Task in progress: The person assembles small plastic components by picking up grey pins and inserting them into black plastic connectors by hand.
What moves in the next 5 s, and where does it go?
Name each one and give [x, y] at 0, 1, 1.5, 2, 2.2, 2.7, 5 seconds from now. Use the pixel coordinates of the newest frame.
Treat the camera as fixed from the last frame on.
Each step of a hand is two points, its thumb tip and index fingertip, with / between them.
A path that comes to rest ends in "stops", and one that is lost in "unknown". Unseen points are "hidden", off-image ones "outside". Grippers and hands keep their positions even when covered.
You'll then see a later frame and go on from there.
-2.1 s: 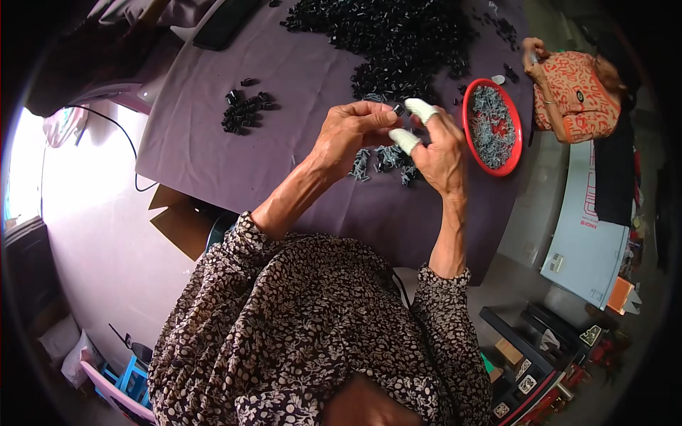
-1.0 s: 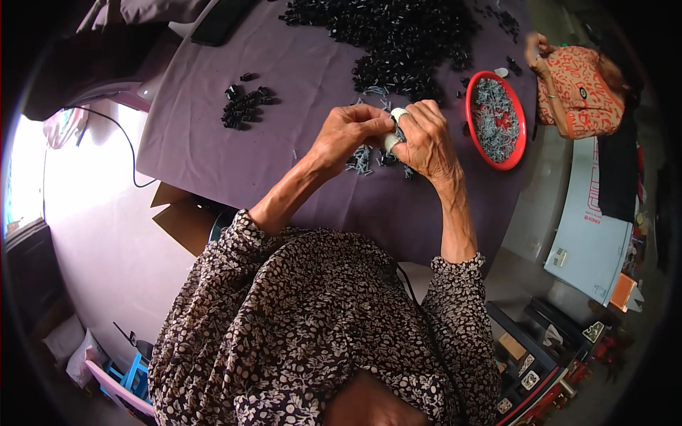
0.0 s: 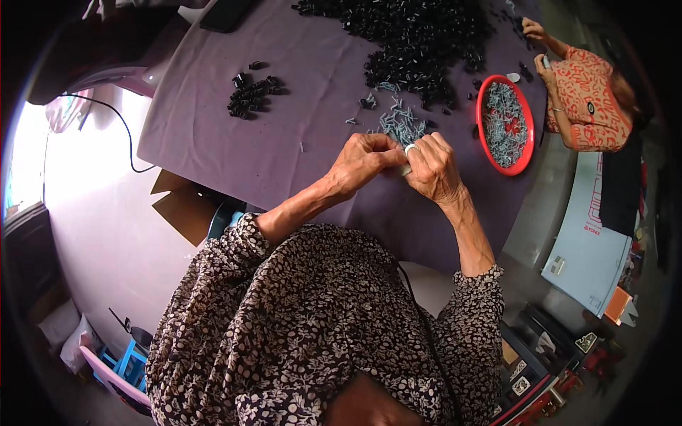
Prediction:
black connector with grey pins: hidden [349, 92] [343, 95] [315, 92] [310, 98] [325, 84] [444, 122]
black plastic connector: hidden [260, 20] [260, 20] [260, 20] [279, 25] [332, 43] [469, 125]
left hand: [400, 156]/[398, 161] [345, 94]/[345, 95] [342, 99]/[342, 99] [318, 97]/[310, 99] [313, 106]/[306, 105] [325, 91]/[324, 87] [436, 125]/[437, 119]
right hand: [409, 158]/[418, 162] [373, 100]/[362, 79] [363, 106]/[345, 85] [293, 31]/[290, 20] [274, 24]/[274, 16] [341, 49]/[338, 43] [468, 128]/[464, 112]

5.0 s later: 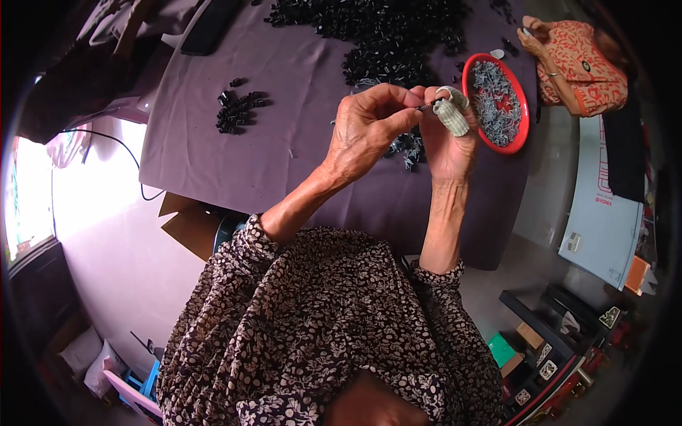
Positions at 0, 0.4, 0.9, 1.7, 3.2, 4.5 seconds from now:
black connector with grey pins: [422, 108] [413, 108] [407, 107] [403, 104] [405, 122] hidden
black plastic connector: [437, 103] [420, 104] [411, 105] [407, 101] [408, 121] hidden
left hand: [414, 112]/[414, 106] [410, 109]/[413, 103] [406, 109]/[405, 104] [397, 104]/[398, 105] [398, 115]/[402, 122] [357, 117]/[360, 117]
right hand: [447, 109]/[441, 94] [435, 111]/[432, 95] [417, 111]/[418, 97] [413, 122]/[417, 96] [409, 133]/[415, 123] [389, 139]/[399, 125]

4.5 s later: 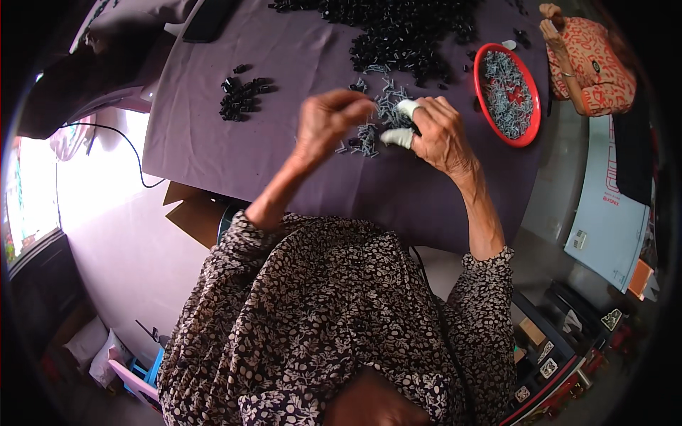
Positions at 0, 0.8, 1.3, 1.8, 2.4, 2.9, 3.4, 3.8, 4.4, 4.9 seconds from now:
pile of grey pins: [385, 112] [385, 112] [385, 112] [385, 112] [385, 112] [385, 112] [385, 112] [403, 99] [397, 96] [402, 99]
left hand: [367, 105]/[370, 104] [413, 145]/[417, 129] [414, 146]/[423, 134] [430, 162]/[434, 151] [432, 177]/[433, 167] [430, 176]/[438, 164] [423, 187]/[428, 179] [401, 154]/[412, 122] [397, 157]/[403, 124] [413, 164]/[423, 129]
right hand: [400, 128]/[410, 114] [429, 106]/[434, 97] [427, 133]/[413, 118] [443, 138]/[450, 129] [437, 149]/[444, 136] [453, 152]/[425, 138] [458, 142]/[457, 131] [421, 132]/[426, 119] [414, 118]/[416, 104] [444, 97]/[444, 90]

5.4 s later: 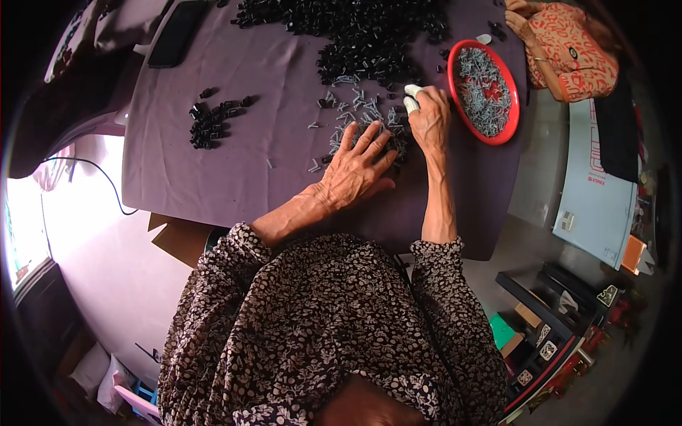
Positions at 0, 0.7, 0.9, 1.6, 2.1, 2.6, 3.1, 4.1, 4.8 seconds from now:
pile of grey pins: [372, 117] [340, 154] stops
black connector with grey pins: hidden hidden [385, 105] [378, 134] [355, 143] [307, 126] [312, 125] [298, 116] [304, 110]
left hand: [390, 184]/[393, 153] [376, 160]/[376, 152] [377, 158]/[377, 151] [373, 141]/[372, 137] [350, 145]/[353, 143] [300, 128]/[303, 121] [307, 127]/[311, 119] [288, 113]/[301, 112] [295, 110]/[299, 101]
right hand: [415, 102]/[415, 92] [404, 111]/[404, 102] [392, 112]/[390, 106] [391, 139]/[393, 132] [371, 131]/[367, 120] [339, 116]/[337, 109] [362, 92]/[358, 86] [310, 77]/[314, 81] [333, 100]/[325, 86]

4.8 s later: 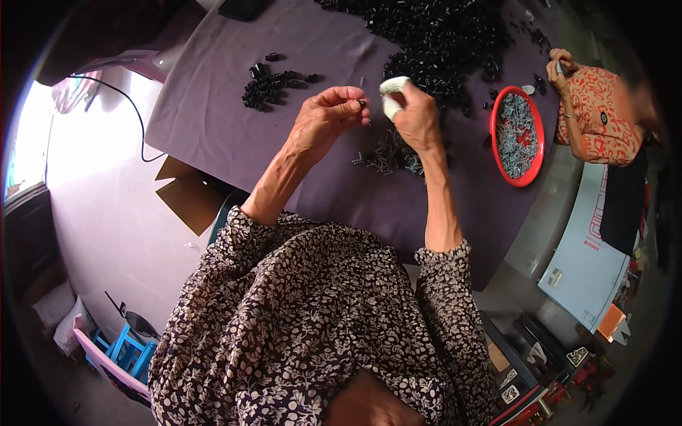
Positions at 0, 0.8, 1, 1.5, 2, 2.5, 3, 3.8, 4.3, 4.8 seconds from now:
black connector with grey pins: [362, 103] [386, 115] [387, 117] [396, 133] [408, 169] [373, 113] [370, 102] [448, 114] [469, 124] [466, 124]
black plastic connector: hidden hidden hidden hidden hidden hidden [396, 110] [460, 125] [479, 136] [481, 134]
left hand: [355, 101]/[360, 95] [379, 114]/[385, 107] [380, 116]/[386, 109] [387, 133]/[396, 126] [401, 170]/[405, 163] [367, 113]/[369, 112] [364, 103]/[367, 102] [444, 114]/[445, 110] [461, 124]/[464, 120] [460, 126]/[463, 121]
right hand: [388, 103]/[385, 88] [396, 122]/[396, 97] [395, 123]/[395, 100] [401, 138]/[401, 116] [415, 175]/[417, 156] [412, 133]/[414, 126] [402, 118]/[403, 109] [458, 132]/[464, 121] [477, 145]/[485, 132] [480, 144]/[487, 129]

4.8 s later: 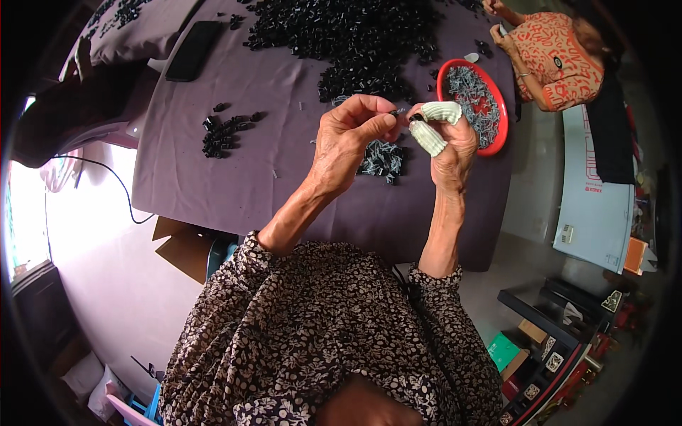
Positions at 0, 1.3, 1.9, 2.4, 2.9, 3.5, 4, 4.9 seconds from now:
black connector with grey pins: [396, 113] [394, 113] [384, 112] [381, 120] [384, 137] hidden hidden hidden
black plastic connector: [417, 117] [400, 112] [387, 110] [384, 118] hidden hidden hidden hidden
left hand: [390, 117]/[393, 111] [389, 117]/[391, 112] [377, 112]/[382, 118] [371, 115]/[378, 121] [381, 138]/[383, 141] [387, 157]/[386, 160] [390, 168]/[386, 171] [388, 164]/[387, 168]
right hand: [419, 127]/[421, 110] [415, 113]/[406, 101] [395, 119]/[398, 99] [391, 128]/[392, 113] [394, 144]/[393, 136] [392, 159]/[401, 162] [398, 168]/[401, 170] [398, 162]/[403, 164]

